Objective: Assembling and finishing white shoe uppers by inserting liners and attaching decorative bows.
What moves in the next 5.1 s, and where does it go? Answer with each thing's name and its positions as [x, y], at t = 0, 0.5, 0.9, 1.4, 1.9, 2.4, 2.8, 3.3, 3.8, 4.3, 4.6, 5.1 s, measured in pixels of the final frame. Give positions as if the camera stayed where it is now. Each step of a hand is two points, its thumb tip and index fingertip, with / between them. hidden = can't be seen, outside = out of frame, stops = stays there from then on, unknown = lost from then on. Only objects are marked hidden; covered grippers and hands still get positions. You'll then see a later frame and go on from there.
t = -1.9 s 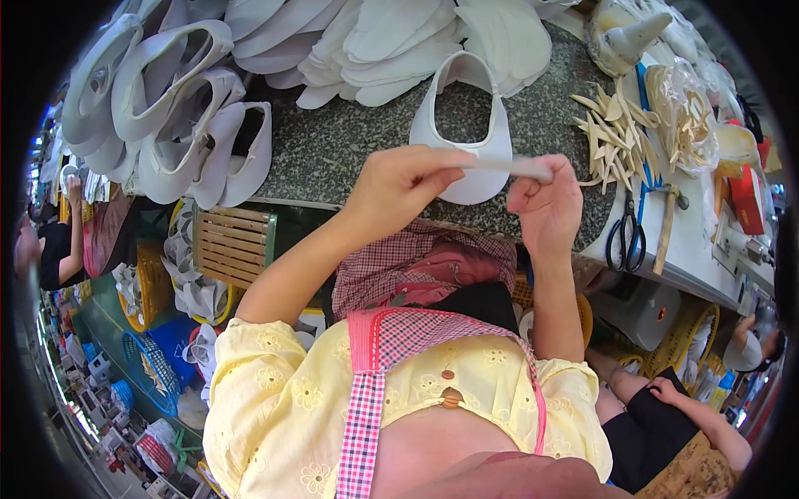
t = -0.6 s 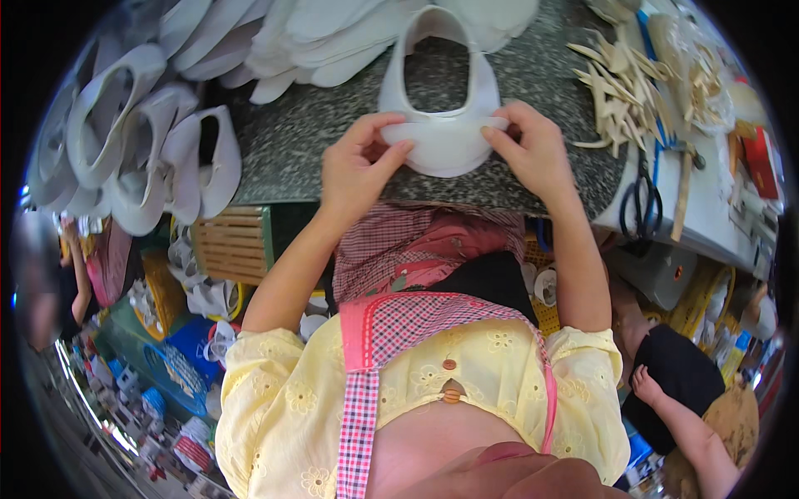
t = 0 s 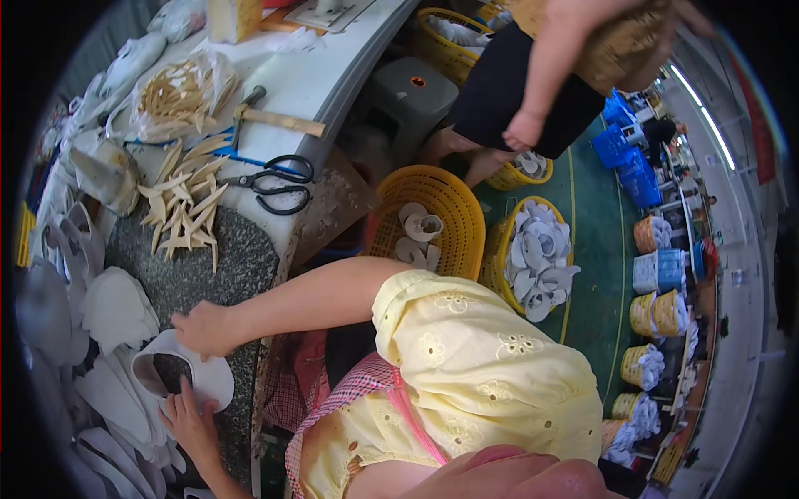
white shoe upper with bow: [182, 372] [165, 363] [274, 381] [215, 344] [168, 346] [137, 363] [159, 334] [128, 347] [177, 291] [187, 331] [198, 345] [220, 337]
left hand: [205, 405]/[178, 379] [212, 414]/[186, 402] [242, 469]/[258, 423] [180, 362]/[169, 342] [164, 374]/[124, 368] [179, 383]/[141, 399] [143, 367]/[145, 374] [105, 393]/[109, 384] [204, 334]/[188, 322] [240, 385]/[224, 373] [244, 398]/[238, 386] [248, 399]/[232, 381]
right hand: [208, 360]/[187, 328] [188, 357]/[174, 345] [238, 368]/[235, 370] [230, 329]/[220, 319] [221, 346]/[201, 314] [158, 354]/[146, 351] [154, 333]/[153, 336] [140, 294]/[129, 289] [217, 277]/[204, 270] [248, 343]/[230, 340] [257, 358]/[238, 363] [267, 366]/[247, 370]

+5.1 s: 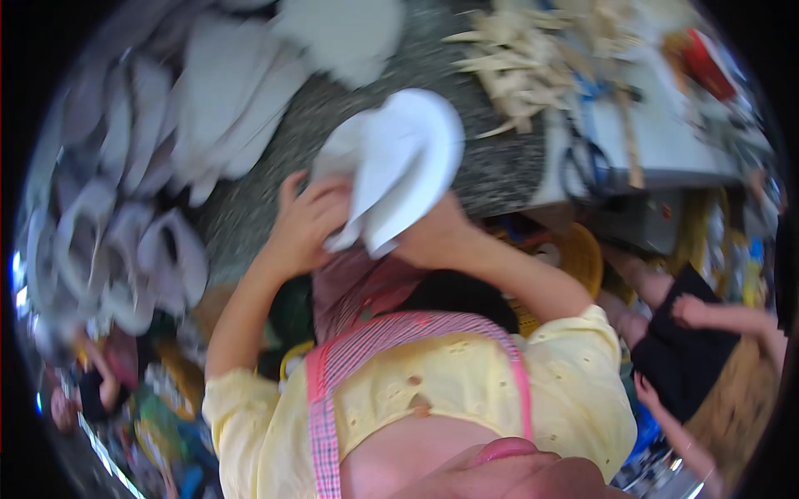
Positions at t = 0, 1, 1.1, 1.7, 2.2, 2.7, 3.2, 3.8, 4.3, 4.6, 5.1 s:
white shoe upper with bow: [391, 168] [341, 146] [339, 147] [406, 128] [371, 140] [375, 139] [368, 140] [379, 134] [329, 146] [351, 124] [351, 124]
long white heel liner: hidden hidden hidden hidden hidden hidden hidden hidden [200, 94] hidden [44, 362]
left hand: [341, 235]/[356, 212] [338, 204]/[329, 178] [338, 204]/[329, 178] [359, 196]/[365, 169] [343, 197]/[345, 175] [346, 193]/[354, 157] [329, 123]/[335, 127] [236, 135]/[230, 106] [221, 133]/[214, 134] unknown
right hand: [390, 237]/[374, 218] [696, 243]/[693, 244] [698, 244]/[694, 245] [433, 191]/[425, 176] [715, 162]/[724, 169] [591, 126]/[594, 112] [378, 178]/[356, 144] [397, 179]/[379, 145] [365, 178]/[355, 171] [305, 235]/[290, 232] [260, 259]/[251, 263]

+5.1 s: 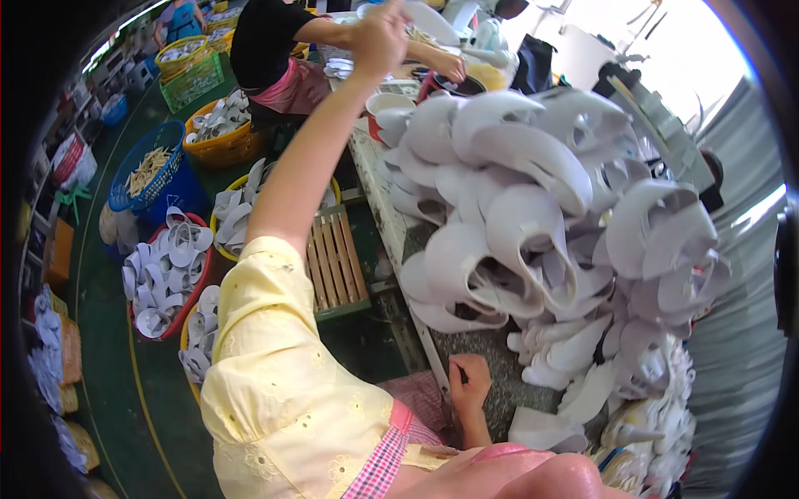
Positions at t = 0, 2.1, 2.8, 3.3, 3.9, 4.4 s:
long white heel liner: [428, 21] [451, 89] [422, 79] [356, 66] [519, 389] [563, 418]
left hand: [406, 11]/outside [434, 74]/[434, 72] [403, 74]/[399, 71] [356, 67]/[358, 62] [514, 379]/[533, 377] [511, 435]/[529, 439]

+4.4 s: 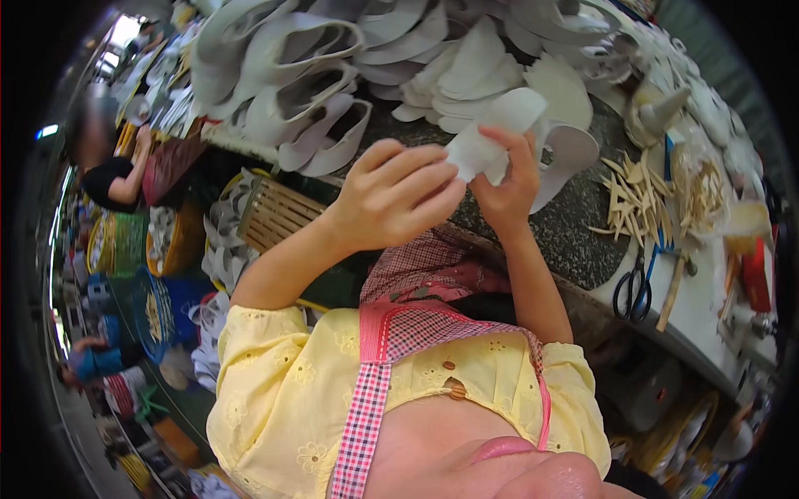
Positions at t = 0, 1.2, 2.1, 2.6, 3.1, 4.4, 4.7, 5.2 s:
white shoe upper with bow: [558, 160] [561, 157] [588, 119] [527, 148] [513, 192] [542, 240] [545, 239] [548, 231]
long white heel liner: [496, 131] [568, 256] [566, 304] [559, 286] [503, 235] [518, 225] [521, 227] [539, 201]
left hand: [440, 195]/[455, 182] [515, 157]/[517, 152] [555, 116]/[565, 111] [499, 155]/[504, 155] [475, 192]/[497, 186] [475, 216]/[487, 214] [473, 217]/[489, 213] [484, 214]/[511, 201]
right hand: [473, 164]/[490, 126] [551, 260]/[563, 261] [546, 306]/[556, 312] [551, 287]/[566, 288] [527, 225]/[528, 206] [525, 232]/[527, 207] [523, 235]/[532, 213] [527, 229]/[529, 208]

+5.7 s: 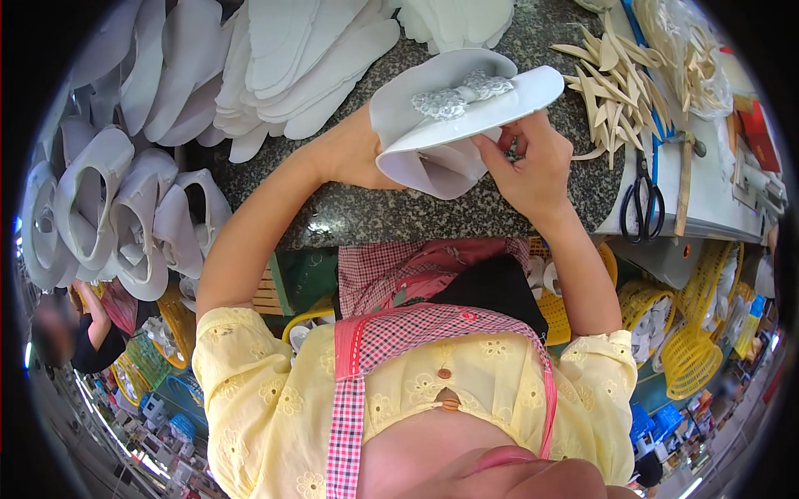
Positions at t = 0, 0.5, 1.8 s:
white shoe upper with bow: [459, 119] [479, 101] [419, 106]
long white heel liner: [449, 170] [474, 138] hidden
left hand: [421, 181]/[468, 121] [419, 164]/[439, 128] [395, 198]/[398, 180]
right hand: [482, 135]/[491, 107] [485, 129]/[501, 97] [459, 188]/[460, 174]

